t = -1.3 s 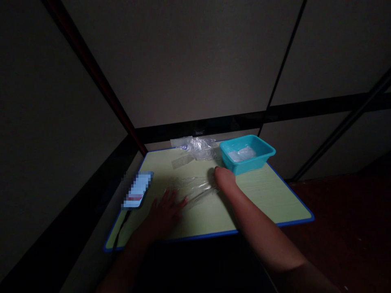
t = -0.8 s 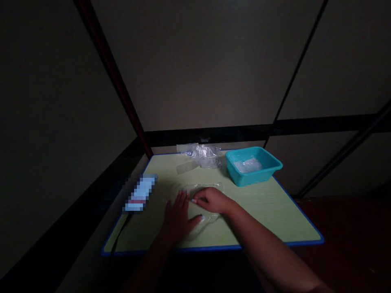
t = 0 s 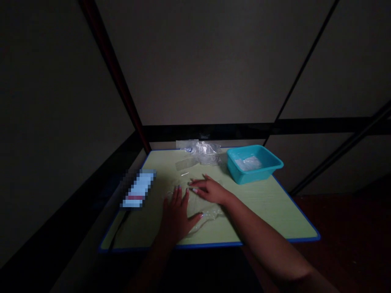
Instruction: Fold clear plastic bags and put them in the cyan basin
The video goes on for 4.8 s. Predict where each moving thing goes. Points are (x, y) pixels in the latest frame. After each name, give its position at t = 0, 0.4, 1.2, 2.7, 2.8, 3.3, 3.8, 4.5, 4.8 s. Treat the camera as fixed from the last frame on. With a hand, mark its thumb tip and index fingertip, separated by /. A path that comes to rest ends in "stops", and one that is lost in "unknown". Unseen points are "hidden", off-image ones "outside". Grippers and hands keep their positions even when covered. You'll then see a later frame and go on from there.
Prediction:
left hand: (199, 215)/(188, 192) (191, 214)/(186, 191) (188, 205)/(187, 190) (185, 217)/(184, 198) (191, 219)/(191, 200) (193, 222)/(191, 200) (177, 252)/(184, 246) (182, 222)/(188, 216) (183, 205)/(186, 204)
right hand: (195, 192)/(187, 183) (193, 197)/(190, 179) (207, 206)/(207, 186) (210, 205)/(209, 187) (201, 212)/(200, 193) (214, 225)/(210, 204) (216, 241)/(211, 216) (219, 236)/(212, 211) (220, 231)/(215, 207)

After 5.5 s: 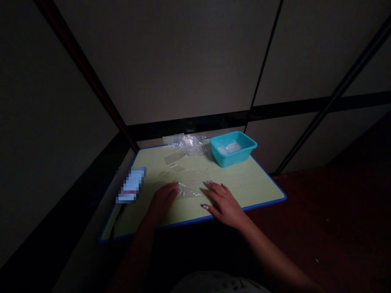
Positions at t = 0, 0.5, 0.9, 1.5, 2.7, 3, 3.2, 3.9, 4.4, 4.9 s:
left hand: (177, 189)/(180, 185) (201, 214)/(199, 192) (186, 203)/(186, 189) (190, 204)/(189, 192) (186, 202)/(184, 189) (185, 202)/(184, 186) (187, 203)/(186, 188) (187, 205)/(186, 189) (178, 174)/(178, 166) (173, 169)/(172, 169)
right hand: (205, 206)/(202, 190) (201, 217)/(199, 191) (201, 219)/(199, 192) unknown

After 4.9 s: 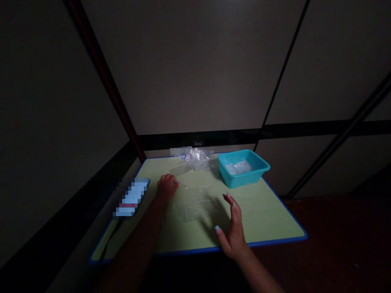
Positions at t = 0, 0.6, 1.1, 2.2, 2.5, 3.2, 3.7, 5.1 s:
clear plastic bag: (191, 204) (189, 204) (186, 206) (180, 206) (179, 207) (185, 206) (184, 204) (182, 204)
left hand: (178, 184)/(177, 183) (176, 190)/(177, 192) (180, 197)/(179, 199) (173, 189)/(176, 191) (174, 192)/(177, 193) (178, 197)/(184, 189) (176, 194)/(177, 182) (168, 185)/(166, 181)
right hand: (220, 225)/(233, 205) (197, 230)/(193, 207) (193, 228)/(188, 202) (179, 216)/(175, 197) (180, 221)/(173, 205) (184, 204)/(184, 187) (186, 202)/(184, 188) (188, 204)/(183, 188)

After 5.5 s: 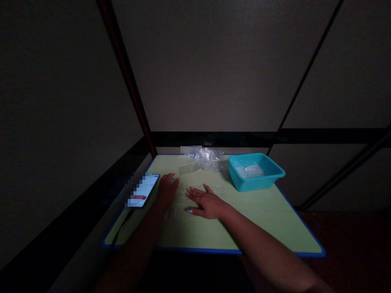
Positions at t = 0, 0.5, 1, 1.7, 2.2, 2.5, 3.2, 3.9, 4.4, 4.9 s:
left hand: (176, 179)/(175, 175) (178, 182)/(176, 178) (177, 182)/(172, 178) (194, 204)/(194, 191) (186, 217)/(188, 200) (171, 238)/(178, 224) (160, 237)/(169, 225) (161, 227)/(171, 219) (158, 206)/(171, 209) (157, 179)/(173, 192)
right hand: (189, 214)/(184, 195) (190, 218)/(183, 196) (200, 192)/(199, 173) (201, 194)/(199, 180) (200, 194)/(199, 181) (198, 197)/(195, 182) (188, 211)/(179, 197) (223, 234)/(217, 221) (217, 224)/(212, 210) (214, 218)/(212, 207)

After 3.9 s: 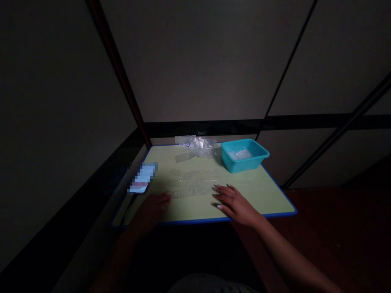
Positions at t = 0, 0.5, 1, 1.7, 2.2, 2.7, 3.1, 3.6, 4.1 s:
clear plastic bag: (194, 183) (192, 183) (189, 180) (189, 175) (190, 174) (190, 173) stops
left hand: (164, 207)/(171, 201) (160, 189)/(171, 192) (157, 166)/(171, 177) (163, 156)/(170, 168) (163, 157)/(171, 165) (165, 158)/(170, 163) (167, 161)/(171, 164) (175, 168)/(174, 164) (198, 187)/(200, 172)
right hand: (218, 207)/(212, 198) (212, 200)/(208, 190) (210, 196)/(208, 187) (209, 180)/(207, 180) (211, 175)/(211, 177) (210, 172)/(209, 174) (213, 171)/(209, 168) (214, 170)/(211, 167) (200, 182)/(197, 169)

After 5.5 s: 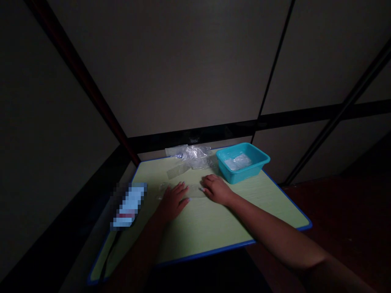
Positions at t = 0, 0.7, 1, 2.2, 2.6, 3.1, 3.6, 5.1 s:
clear plastic bag: (191, 191) (191, 194) (192, 197) (191, 198) (192, 197) (191, 198) (189, 198) (184, 199)
left hand: (187, 199)/(189, 189) (176, 191)/(176, 192) (177, 194)/(175, 194) (177, 198)/(172, 200) (176, 198)/(173, 198) (175, 199)/(171, 200) (172, 195)/(173, 197) (201, 216)/(204, 199)

